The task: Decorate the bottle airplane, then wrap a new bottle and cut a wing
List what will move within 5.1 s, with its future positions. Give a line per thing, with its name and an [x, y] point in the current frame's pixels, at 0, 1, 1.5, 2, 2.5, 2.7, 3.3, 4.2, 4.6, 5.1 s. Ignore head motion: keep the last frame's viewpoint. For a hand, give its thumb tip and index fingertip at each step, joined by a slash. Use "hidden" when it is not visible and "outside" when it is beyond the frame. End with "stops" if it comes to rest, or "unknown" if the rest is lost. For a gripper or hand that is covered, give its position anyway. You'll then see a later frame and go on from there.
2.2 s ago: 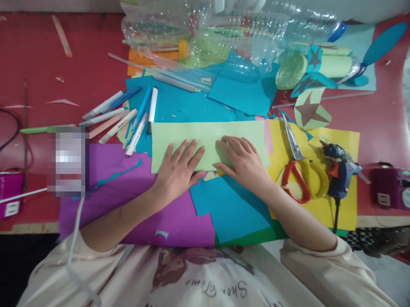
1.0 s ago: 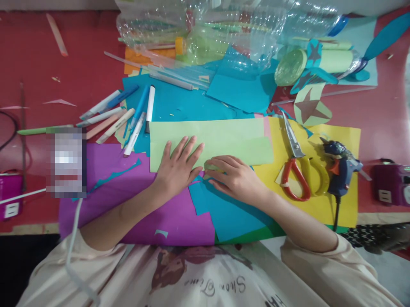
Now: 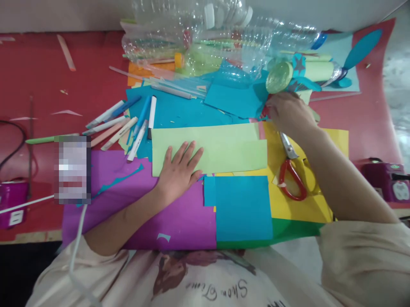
white marker: hidden [216, 116] [155, 102] stops
left hand: [200, 170]/[203, 149] [200, 169]/[203, 149] [201, 169]/[202, 149] [196, 163]/[199, 146] [206, 178]/[214, 157] [207, 180]/[211, 158] [196, 185]/[198, 164] [189, 192]/[190, 171] [205, 193]/[208, 173] [201, 196]/[199, 174]
right hand: [273, 108]/[265, 108] [228, 118]/[233, 127] [188, 139]/[177, 116] [210, 169]/[206, 152] [211, 169]/[204, 152] [213, 171]/[209, 148] [220, 167]/[220, 143] unknown

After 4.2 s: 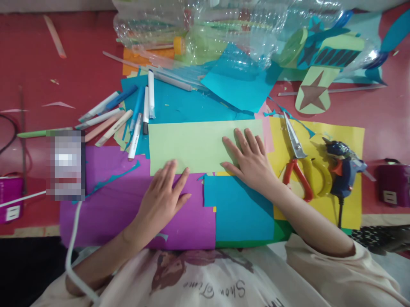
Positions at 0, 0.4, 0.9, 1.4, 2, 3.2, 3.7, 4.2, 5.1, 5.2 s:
light green paper sheet: [207, 147] [207, 146] [209, 147] [208, 147] [208, 146] [228, 161] [240, 182] [252, 146] [219, 132] [222, 135]
left hand: [188, 191]/[190, 169] [205, 191]/[209, 171] [201, 194]/[199, 172] [174, 197]/[169, 174] [167, 193]/[162, 177] [178, 197]/[196, 200] [173, 195]/[182, 199] [171, 189]/[181, 179] [206, 159]/[193, 118] [206, 159]/[192, 118]

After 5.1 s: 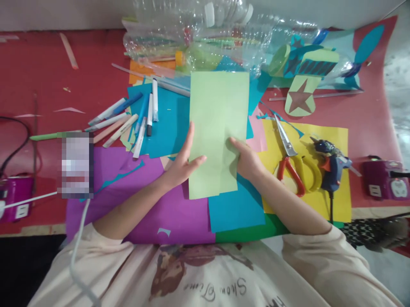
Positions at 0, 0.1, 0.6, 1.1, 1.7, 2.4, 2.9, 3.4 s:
light green paper sheet: [217, 134] [220, 136] [222, 143] [212, 131] [195, 125] [161, 97] [146, 98] [152, 101]
red and yellow scissors: [291, 155] [291, 155] [291, 155] [291, 155] [292, 155] [277, 175] [262, 196] [252, 188]
left hand: [206, 157]/[193, 121] [205, 157]/[192, 120] [196, 155]/[221, 147] [180, 147]/[183, 148] [174, 151]/[175, 147] [167, 142]/[163, 132] [160, 139]/[157, 133] [159, 140]/[156, 130]
right hand: [226, 138]/[219, 138] [229, 136]/[220, 139] [227, 145]/[220, 149] [241, 134]/[237, 133] [286, 174]/[296, 153] unknown

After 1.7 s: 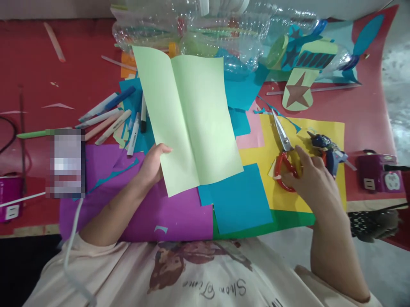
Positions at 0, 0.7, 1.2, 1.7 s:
light green paper sheet: [191, 121] [154, 93] [138, 94] [145, 96]
red and yellow scissors: [288, 150] [274, 170] [258, 192] [249, 184]
left hand: [169, 148]/[171, 144] [162, 138]/[158, 129] [154, 135]/[151, 129] [153, 136]/[150, 126]

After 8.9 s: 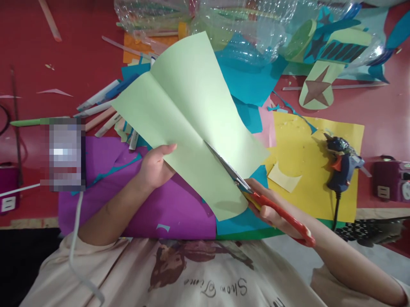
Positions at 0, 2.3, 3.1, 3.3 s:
light green paper sheet: [192, 125] [206, 136] [209, 139] [209, 139]
red and yellow scissors: [245, 187] hidden hidden [235, 180]

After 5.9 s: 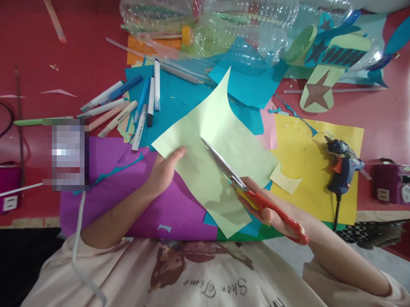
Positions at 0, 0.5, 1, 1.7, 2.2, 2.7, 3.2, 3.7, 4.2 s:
light green paper sheet: [218, 153] [223, 157] [224, 154] [226, 153] [230, 151] [229, 143] [229, 143] [229, 143] [227, 148]
narrow light green paper strip: hidden hidden hidden hidden hidden [204, 182] [177, 167] [169, 161] [161, 154]
red and yellow scissors: hidden [234, 177] [232, 176] [229, 175] [230, 175] [240, 169] [284, 134] stops
left hand: [184, 147]/[185, 140] [189, 151]/[188, 142] [191, 152]/[187, 137] [190, 152]/[188, 140] [192, 154]/[193, 146] [190, 148]/[190, 138] [166, 128]/[158, 112] unknown

